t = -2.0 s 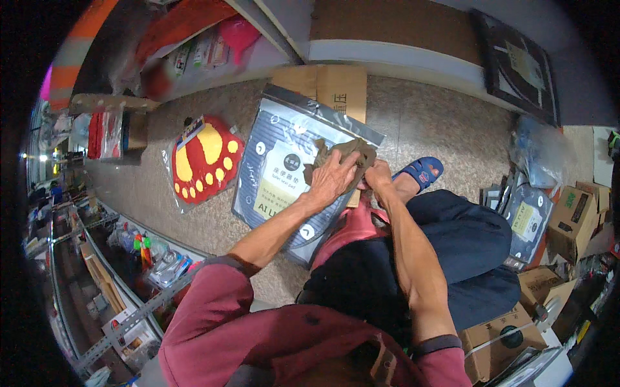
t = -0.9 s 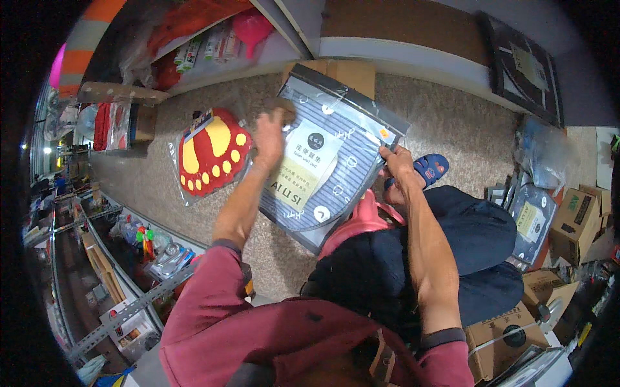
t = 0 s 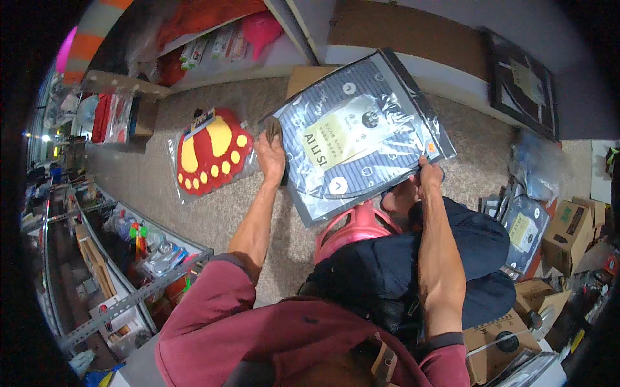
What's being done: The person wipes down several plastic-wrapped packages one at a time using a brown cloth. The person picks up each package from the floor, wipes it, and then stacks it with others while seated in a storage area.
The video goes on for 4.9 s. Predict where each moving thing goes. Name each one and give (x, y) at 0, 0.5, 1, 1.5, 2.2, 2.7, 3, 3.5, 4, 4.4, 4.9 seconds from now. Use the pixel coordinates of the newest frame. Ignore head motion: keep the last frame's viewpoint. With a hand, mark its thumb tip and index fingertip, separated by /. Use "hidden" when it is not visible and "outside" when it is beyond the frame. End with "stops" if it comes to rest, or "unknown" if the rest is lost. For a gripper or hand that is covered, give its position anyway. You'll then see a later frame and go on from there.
brown cloth: (274, 134) (278, 104) (319, 165) (299, 189) (274, 221) (341, 187) (283, 176) (334, 197) (292, 216) (309, 194) (297, 175)
blue striped mat in plastic wrap: (355, 134) (359, 134) (363, 126) (296, 146) (337, 140) (326, 124) (341, 130) (324, 133) (329, 132) (329, 130) (336, 130)
left hand: (283, 143)/(277, 129) (285, 111)/(282, 106) (315, 148)/(319, 145) (274, 151)/(295, 146) (277, 225)/(273, 212) (337, 210)/(348, 191) (282, 190)/(284, 176) (329, 224)/(336, 212) (288, 232)/(294, 216) (300, 211)/(309, 194) (303, 194)/(302, 174)
right hand: (422, 156)/(422, 162) (425, 156)/(425, 161) (428, 130)/(429, 128) (320, 268)/(301, 264) (360, 197)/(372, 202) (366, 176)/(371, 184) (377, 187)/(382, 191) (356, 198)/(362, 202) (368, 190)/(381, 193) (371, 198)/(374, 199) (370, 201)/(381, 196)

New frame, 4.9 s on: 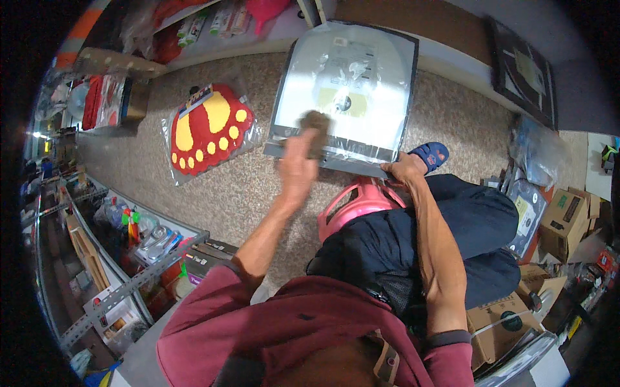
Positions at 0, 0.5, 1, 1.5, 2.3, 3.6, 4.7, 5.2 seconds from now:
brown cloth: (314, 133) (268, 145) (279, 186) (286, 185) (538, 96) (485, 96) (469, 117) (463, 126)
blue striped mat in plastic wrap: (347, 95) (342, 95) (345, 96) (376, 89) (495, 80) (540, 84) (534, 77) (523, 67)
left hand: (321, 153)/(320, 132) (261, 155)/(257, 139) (283, 173)/(269, 155) (297, 164)/(286, 160) (555, 71)/(556, 59) (494, 88)/(485, 81) (472, 110)/(466, 107) (466, 118)/(461, 114)
right hand: (384, 166)/(392, 162) (381, 168)/(385, 160) (394, 162)/(415, 139) (458, 146)/(445, 134) (614, 229)/(605, 179) (586, 125)/(580, 119) (543, 101)/(541, 101) (529, 95)/(528, 95)

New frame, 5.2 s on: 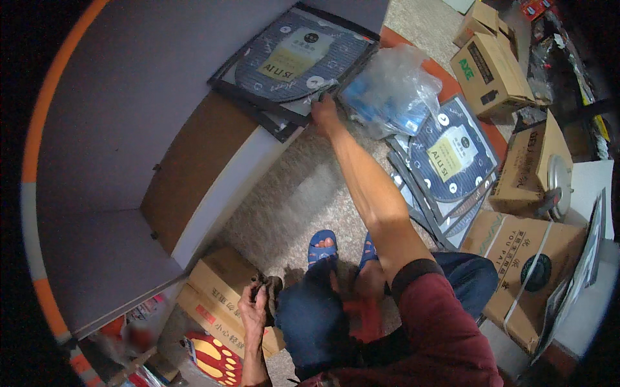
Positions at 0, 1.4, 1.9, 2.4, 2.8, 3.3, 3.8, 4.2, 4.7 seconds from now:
brown cloth: (268, 298) (343, 272) (276, 332) (231, 385) (248, 386) (256, 379) (258, 381) (263, 374) (254, 384)
blue striped mat in plastic wrap: (295, 56) (308, 49) (308, 49) (308, 49) (308, 49) (311, 49) (297, 59) (302, 52) (302, 52)
blue striped mat in plastic wrap: (451, 153) (433, 198) (305, 213) (208, 303) (228, 319) (236, 311) (235, 306) (239, 307) (234, 313)
left hand: (262, 291)/(260, 286) (331, 249)/(346, 249) (201, 313)/(254, 273) (200, 373)/(203, 366) (231, 376)/(237, 373) (241, 360)/(246, 362) (244, 359)/(248, 360) (246, 358)/(248, 357) (237, 370)/(239, 368)
right hand: (309, 102)/(312, 100) (426, 235)/(422, 239) (330, 352)/(333, 344) (255, 361)/(259, 339) (242, 283)/(248, 267) (308, 90)/(300, 95) (301, 119)/(310, 113) (313, 126)/(317, 118) (267, 279)/(274, 258)

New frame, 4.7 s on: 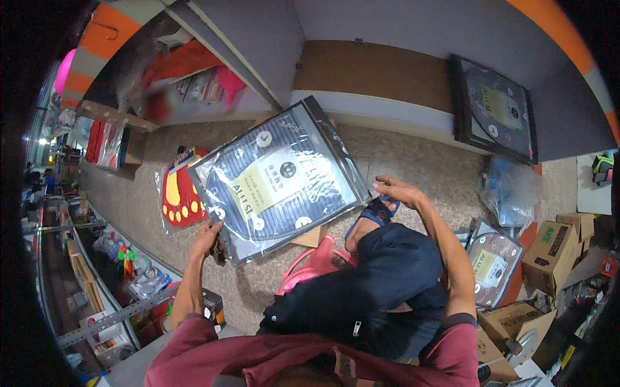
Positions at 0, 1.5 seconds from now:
brown cloth: (219, 250) (318, 155)
blue striped mat in plastic wrap: (276, 179) (263, 179)
left hand: (222, 223)/(222, 224) (320, 177)/(330, 165)
right hand: (372, 187)/(378, 180) (324, 209)/(329, 210)

